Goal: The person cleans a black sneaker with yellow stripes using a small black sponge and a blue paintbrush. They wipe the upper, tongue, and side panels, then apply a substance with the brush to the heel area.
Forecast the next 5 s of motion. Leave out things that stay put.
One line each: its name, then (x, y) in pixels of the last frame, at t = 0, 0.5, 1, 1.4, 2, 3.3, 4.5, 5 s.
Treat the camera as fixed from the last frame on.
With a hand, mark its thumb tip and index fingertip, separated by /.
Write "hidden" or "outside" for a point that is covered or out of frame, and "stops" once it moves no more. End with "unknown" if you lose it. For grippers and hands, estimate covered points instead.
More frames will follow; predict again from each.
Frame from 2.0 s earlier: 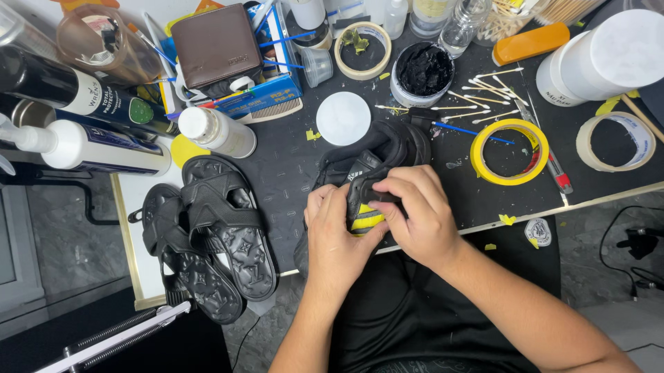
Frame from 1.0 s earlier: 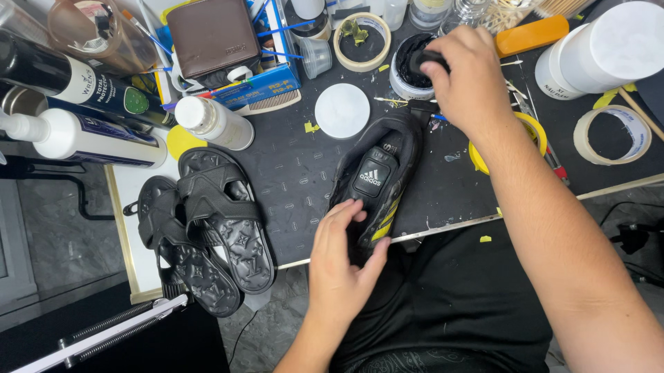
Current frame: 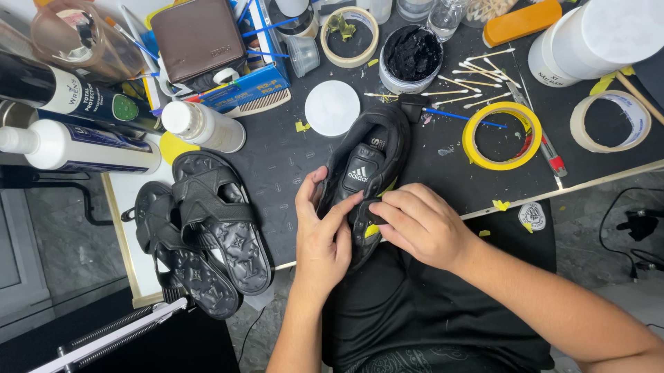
small black sponge applicator: (373, 210) (378, 177) (387, 176) (392, 173) (383, 164) (400, 155) (394, 153) (404, 147)
left hand: (339, 221)/(359, 197) (340, 220)/(357, 193) (341, 221)/(353, 174) (344, 219)/(362, 176) (343, 221)/(363, 175) (356, 208)/(371, 170) (385, 203)/(385, 169) (368, 202)/(366, 173)
right hand: (382, 218)/(379, 198) (386, 191)/(384, 172) (379, 177)/(385, 162) (385, 177)/(390, 159) (399, 165)/(390, 153) (401, 160)/(400, 148) (405, 153)/(397, 148) (410, 146)/(410, 135)

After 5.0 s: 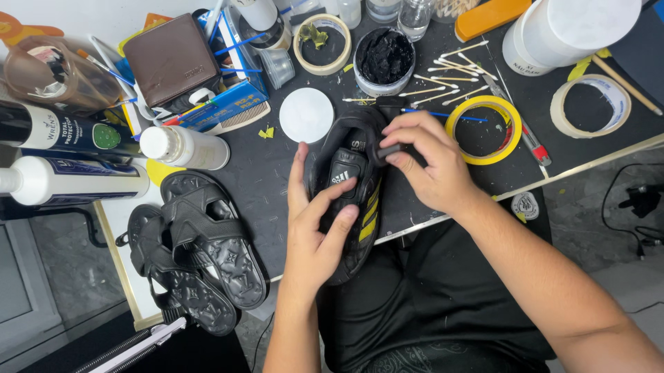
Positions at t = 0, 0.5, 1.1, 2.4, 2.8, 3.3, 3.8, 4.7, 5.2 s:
black sneaker with yellow stripes: (348, 192) (353, 193) (343, 191) (357, 181) (355, 191) (362, 185) stops
small black sponge applicator: (386, 153) (386, 60) (348, 194) (370, 211) (422, 114) (417, 69) (372, 248) (378, 239) (390, 230)
left hand: (354, 211)/(350, 183) (372, 268)/(342, 222) (371, 265)/(326, 219) (385, 252)/(342, 218) (337, 244)/(324, 221) (379, 183)/(369, 192) (371, 173)/(362, 193) (379, 184)/(365, 213) (365, 235)/(371, 225)
right hand: (392, 153)/(390, 142) (392, 64)/(393, 53) (359, 203)/(355, 186) (381, 217)/(368, 202) (423, 123)/(425, 109) (423, 78)/(425, 64) (388, 258)/(374, 240) (394, 242)/(378, 235) (401, 234)/(392, 223)

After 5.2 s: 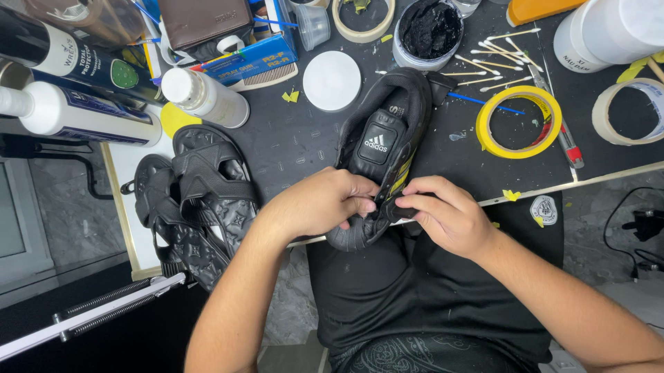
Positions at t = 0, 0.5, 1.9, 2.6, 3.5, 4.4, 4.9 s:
black sneaker with yellow stripes: (379, 157) (381, 160) (363, 160) stops
small black sponge applicator: (400, 207) (410, 217) (390, 221) (390, 218) (397, 221) (395, 221) (398, 228)
left hand: (375, 207)/(381, 200) (355, 207)/(358, 201) (377, 197)/(375, 210) (380, 184)/(377, 201) stops
right hand: (411, 213)/(405, 199) (422, 218)/(417, 206) (412, 224)/(397, 213) (407, 232)/(394, 216) (409, 235)/(395, 225) (406, 231)/(392, 221) (411, 230)/(403, 219)

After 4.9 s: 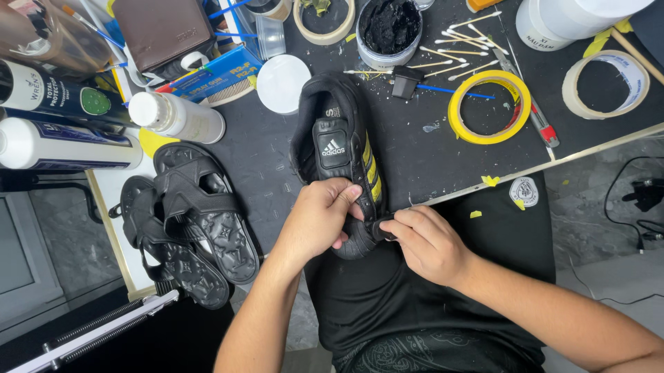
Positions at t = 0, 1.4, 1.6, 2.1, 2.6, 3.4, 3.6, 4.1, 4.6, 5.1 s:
black sneaker with yellow stripes: (338, 164) (330, 168) (329, 167) (327, 169) (337, 167) (367, 165) (369, 156) (376, 205) (380, 207) (375, 204)
small black sponge applicator: (383, 229) (375, 176) (363, 228) (368, 198) (411, 149) (456, 59) (471, 171) (457, 177) (442, 182) (451, 179)
left hand: (358, 186)/(362, 204) (327, 196)/(335, 213) (325, 194)/(332, 214) (323, 195)/(329, 216) (327, 193)/(336, 212) (410, 219)/(401, 180) (402, 198)/(407, 175) (410, 226)/(442, 208) (407, 235)/(443, 207) (426, 235)/(443, 236)
right hand: (397, 229)/(387, 219) (385, 194)/(370, 186) (375, 232)/(364, 227) (378, 208)/(366, 205) (416, 151)/(415, 139) (452, 70)/(460, 52) (469, 180)/(475, 157) (459, 187)/(467, 168) (459, 192)/(448, 174) (470, 184)/(464, 168)

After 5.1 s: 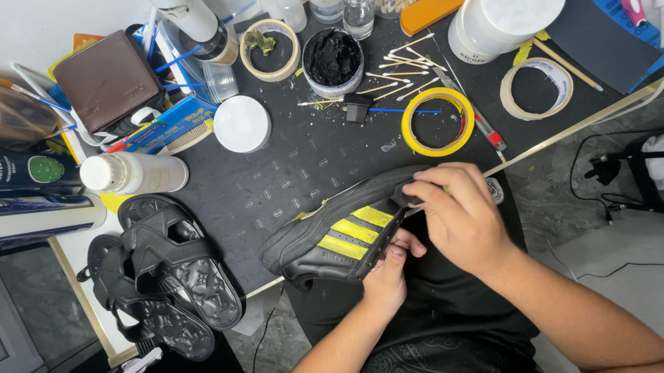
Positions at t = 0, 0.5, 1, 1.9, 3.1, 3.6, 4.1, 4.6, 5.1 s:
black sneaker with yellow stripes: (344, 226) (344, 225) (346, 229) (343, 228) (337, 216) (332, 218) (331, 209) (325, 199) (321, 218)
small black sponge applicator: (407, 194) (415, 186) (396, 191) (400, 186) (387, 188) (420, 186) (430, 175) (411, 164) (398, 158)
left hand: (396, 249)/(415, 244) (378, 266)/(409, 227) (396, 271)/(412, 211) (364, 276)/(393, 207) (330, 259)/(379, 187) (311, 263)/(372, 189) (327, 279)/(373, 203) (340, 265)/(335, 209) (276, 268)/(328, 216)
right hand: (426, 195)/(415, 183) (410, 190)/(421, 180) (408, 197)/(403, 181) (418, 194)/(404, 177) (401, 195)/(391, 181) (422, 191)/(424, 177) (430, 181)/(433, 165) (413, 168)/(413, 154) (401, 163)/(402, 143)

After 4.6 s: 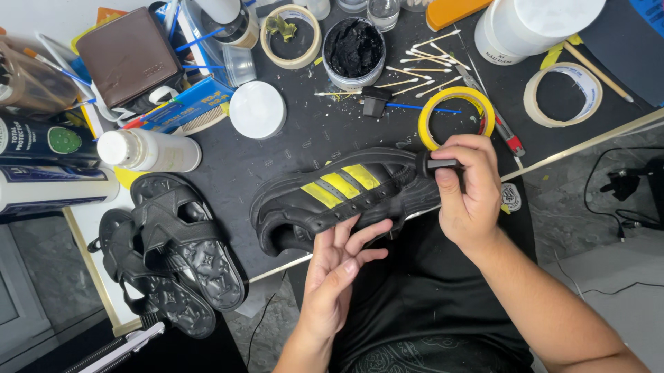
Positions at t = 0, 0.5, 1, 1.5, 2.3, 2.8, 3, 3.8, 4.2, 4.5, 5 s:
black sneaker with yellow stripes: (342, 192) (335, 210) (319, 200) (318, 200) (334, 198) (351, 194) stops
small black sponge applicator: (436, 164) (423, 156) (372, 63) (386, 70) (389, 179) (376, 186) (358, 198) (374, 187) (368, 186) (351, 203) (371, 208)
left hand: (354, 260)/(350, 202) (286, 256)/(343, 209) (287, 262)/(326, 189) (295, 258)/(318, 210) (359, 264)/(286, 216) (389, 248)/(310, 197) (388, 246)/(310, 198) (386, 250)/(306, 200) (387, 250)/(303, 200) (387, 247)/(304, 197) (387, 248)/(288, 206)
right hand: (438, 168)/(439, 153) (427, 162)/(429, 142) (386, 71)/(382, 59) (394, 80)/(391, 64) (395, 185)/(387, 174) (381, 197)/(375, 178) (375, 210)/(359, 190) (391, 188)/(370, 182) (382, 185)/(367, 179) (366, 202)/(355, 194) (378, 212)/(368, 202)

